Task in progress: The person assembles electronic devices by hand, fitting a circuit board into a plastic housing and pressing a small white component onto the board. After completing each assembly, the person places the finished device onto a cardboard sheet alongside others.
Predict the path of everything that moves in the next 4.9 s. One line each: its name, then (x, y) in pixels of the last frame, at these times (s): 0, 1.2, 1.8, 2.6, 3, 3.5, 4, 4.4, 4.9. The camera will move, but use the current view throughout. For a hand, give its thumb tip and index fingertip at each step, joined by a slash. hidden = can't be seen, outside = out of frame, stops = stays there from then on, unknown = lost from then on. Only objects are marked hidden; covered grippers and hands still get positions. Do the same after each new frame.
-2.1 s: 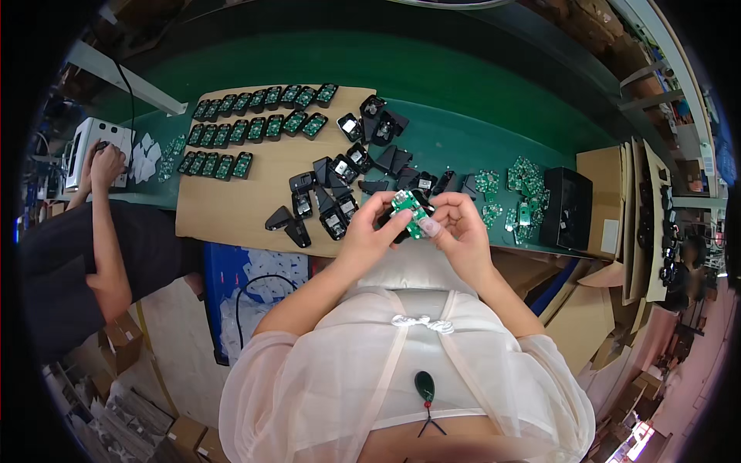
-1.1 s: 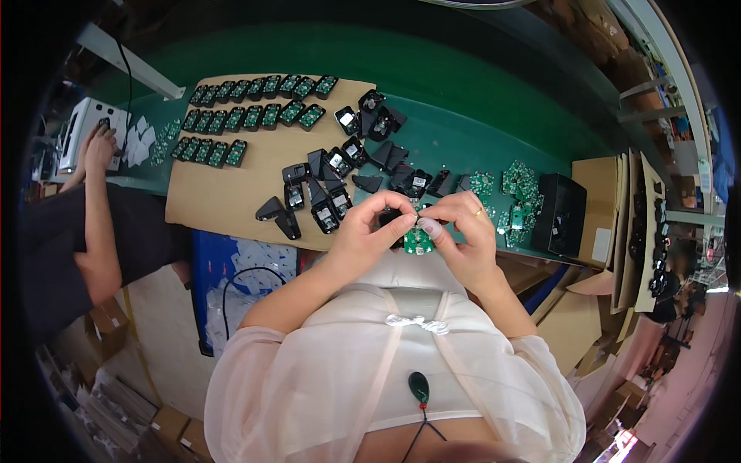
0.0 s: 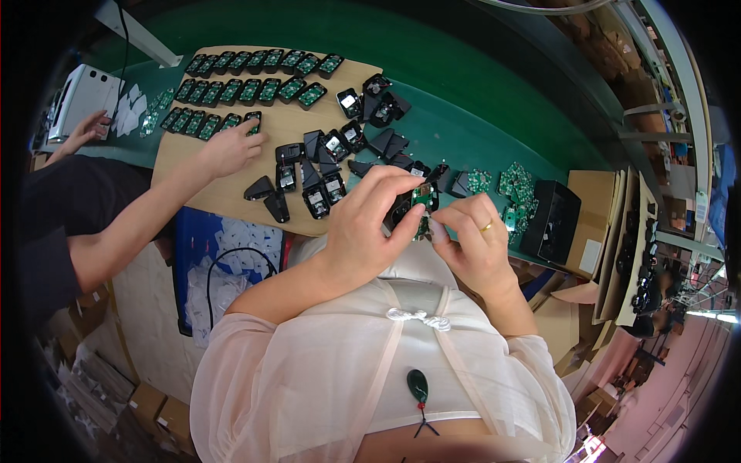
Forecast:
black plastic housing: (411, 203) (403, 203) (406, 209) (407, 207) (394, 202) (393, 201) (398, 200) (409, 199) (396, 197)
green circuit board: (423, 211) (417, 212) (415, 218) (417, 218) (401, 205) (410, 215) (402, 225) (416, 203) (398, 197)
left hand: (419, 207)/(418, 181) (410, 203)/(409, 182) (412, 210)/(410, 187) (413, 210)/(413, 190) (395, 202)/(393, 179) (391, 212)/(394, 186) (400, 211)/(401, 188) (401, 202)/(396, 197) (393, 198)/(391, 184)
right hand: (440, 223)/(443, 213) (425, 223)/(431, 209) (441, 233)/(436, 217) (442, 231)/(434, 217) (425, 216)/(437, 186) (434, 224)/(450, 203) (413, 242)/(411, 223) (423, 211)/(428, 201) (411, 213)/(420, 168)

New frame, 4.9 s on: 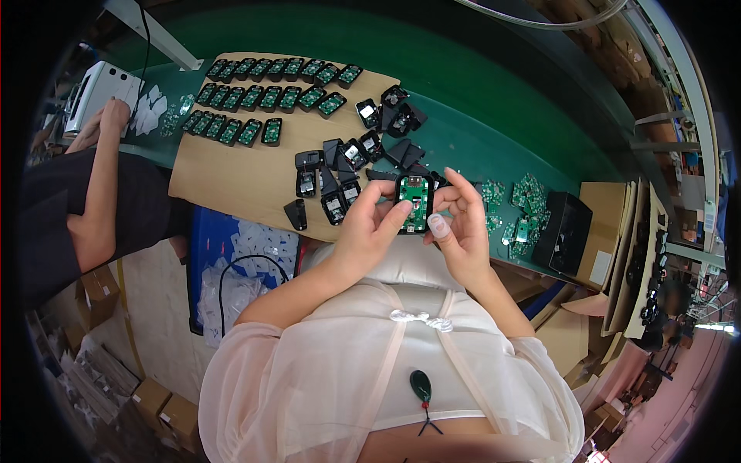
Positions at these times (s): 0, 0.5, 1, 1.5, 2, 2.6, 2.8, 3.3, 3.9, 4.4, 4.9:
black plastic housing: (413, 204) (388, 198) (317, 136) (297, 128) stops
green circuit board: (415, 204) (389, 198) (318, 136) (298, 128) stops
black plastic housing: (332, 153) (332, 153) (332, 153) (332, 153) (330, 156) (422, 192) (425, 206) (416, 210) (441, 217) (436, 218) (432, 204)
green circuit board: hidden hidden (490, 224) (490, 224) (490, 224) (490, 224) (490, 224) (481, 225) (480, 218) (483, 208) (475, 205)
left hand: (409, 205)/(408, 192) (386, 199)/(382, 186) (315, 135)/(306, 130) (292, 122)/(292, 118) (336, 145)/(327, 134) (398, 199)/(407, 173) (399, 213)/(404, 192) (401, 222)/(404, 208) (424, 221)/(433, 201) (428, 209)/(434, 204) (422, 199)/(426, 186)
right hand: (426, 220)/(436, 177) (396, 213)/(401, 176) (382, 179)/(379, 169) (404, 191)/(397, 189) (417, 203)/(410, 201) (434, 201)/(452, 179) (439, 209)/(442, 202) (482, 230)/(498, 223) (473, 224)/(486, 227) (485, 213)/(490, 211) (483, 223)/(485, 217)

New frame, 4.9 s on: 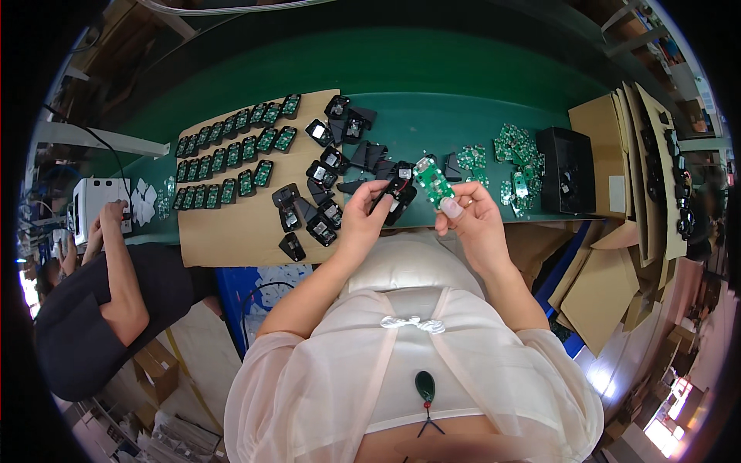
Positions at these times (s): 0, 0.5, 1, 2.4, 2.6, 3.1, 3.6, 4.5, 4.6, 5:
black plastic housing: (395, 199) (390, 201) (399, 209) (381, 221) (381, 220) (374, 213) (376, 213) (382, 202) (382, 202) (377, 214)
green circuit board: (434, 184) (411, 189) (407, 203) (400, 228) (394, 220) (388, 208) (389, 208) (390, 202) (390, 201) (398, 219)
left hand: (390, 196)/(390, 182) (389, 197)/(388, 180) (396, 205)/(398, 192) (397, 220)/(394, 211) (387, 215)/(387, 200) (382, 215)/(375, 189) (383, 217)/(377, 191) (385, 207)/(378, 179) (385, 206)/(380, 179) (380, 226)/(374, 191)
right hand: (448, 200)/(449, 192) (428, 200)/(428, 195) (418, 213)/(422, 209) (408, 225)/(409, 214) (412, 221)/(414, 214) (408, 222)/(405, 215) (409, 222)/(404, 214) (394, 198)/(391, 180) (395, 196)/(393, 180) (413, 223)/(419, 193)

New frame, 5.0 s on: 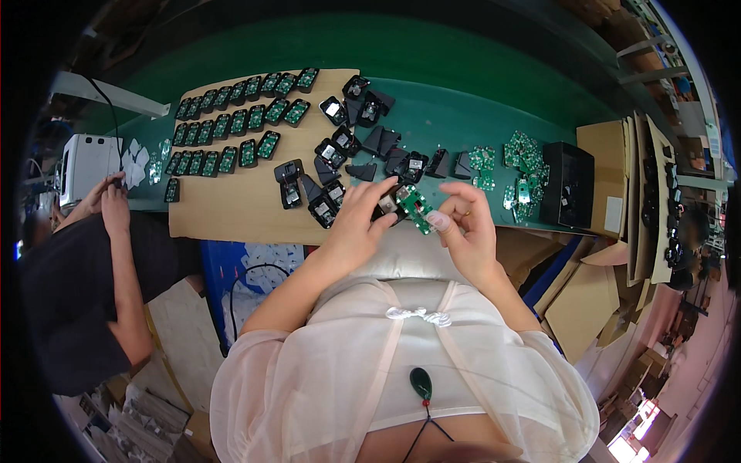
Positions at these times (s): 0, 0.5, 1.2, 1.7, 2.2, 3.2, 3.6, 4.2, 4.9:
black plastic housing: (391, 201) (406, 199) (409, 197) (391, 199) (313, 180) (248, 152) stops
green circuit board: (416, 210) (403, 231) (409, 199) (391, 199) (314, 179) (248, 152) stops
black plastic housing: (333, 111) (333, 111) (333, 111) (333, 111) (333, 111) (333, 111) (333, 111) (400, 189) (426, 208)
green circuit board: hidden hidden hidden hidden hidden (483, 170) (483, 170) (483, 170) (468, 166)
left hand: (393, 213)/(392, 178) (410, 206)/(394, 202) (405, 206)/(398, 193) (385, 202)/(376, 188) (300, 182)/(297, 171) (283, 178)/(283, 165) (331, 116)/(323, 119) (387, 189)/(380, 180) (426, 216)/(421, 197)
right hand: (431, 215)/(440, 185) (430, 236)/(415, 223) (426, 205)/(423, 197) (391, 211)/(399, 176) (367, 197)/(365, 180) (370, 202)/(373, 208) (403, 200)/(399, 209) (401, 193)/(409, 159) (469, 167)/(467, 148)

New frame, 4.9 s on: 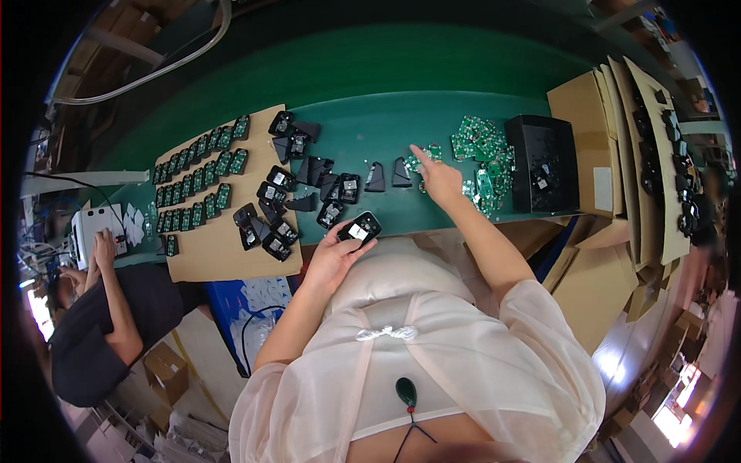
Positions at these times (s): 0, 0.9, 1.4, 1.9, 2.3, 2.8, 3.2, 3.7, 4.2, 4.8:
black plastic housing: (359, 230) (363, 227) (342, 208) (352, 202) (351, 204) (342, 219) (319, 227) (332, 239) (318, 244) (323, 247)
green circuit board: (421, 168) (381, 201) (390, 185) (341, 207) (357, 204) (355, 224) (343, 229) (345, 244) stops
left hand: (359, 239)/(357, 219) (357, 218)/(358, 206) (340, 200)/(342, 196) (347, 202)/(347, 197) (344, 206)/(348, 196) (354, 219)/(356, 199) (334, 229)/(332, 220) (332, 237)/(325, 218) (325, 242)/(309, 224) (326, 243)/(316, 225)
right hand: (421, 169)/(415, 149) (393, 200)/(393, 198) (401, 200)/(398, 192) (354, 225)/(357, 196) (371, 211)/(380, 185) (355, 229)/(354, 217) (356, 231)/(354, 224) (359, 255)/(350, 249) (364, 262)/(344, 249) (364, 265)/(345, 256)

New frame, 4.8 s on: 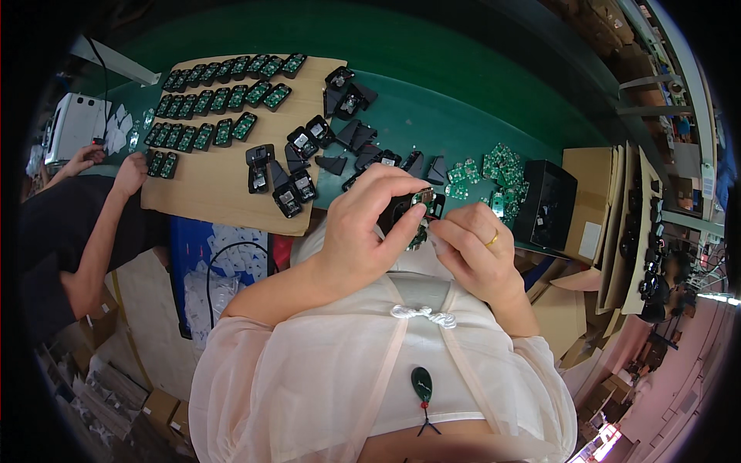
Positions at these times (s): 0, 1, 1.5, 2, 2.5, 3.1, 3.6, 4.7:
black plastic housing: (413, 208) (410, 214) (408, 202) (401, 183) (398, 190) (375, 178) (370, 195) (314, 182)
green circuit board: (421, 216) (419, 220) (415, 208) (407, 187) (398, 204) (384, 201) (382, 198) (313, 183)
left hand: (416, 205)/(421, 184) (411, 212)/(419, 192) (410, 198)/(409, 179) (407, 184)/(400, 165) (389, 197)/(395, 170) (377, 178)/(374, 167) (370, 195)/(367, 183) (309, 186)/(303, 173)
right hand: (438, 239)/(439, 223) (435, 243)/(433, 227) (423, 218)/(431, 167) (414, 187)/(417, 156) (414, 210)/(427, 179) (401, 222)/(386, 207) (399, 211)/(390, 197) (321, 191)/(315, 144)

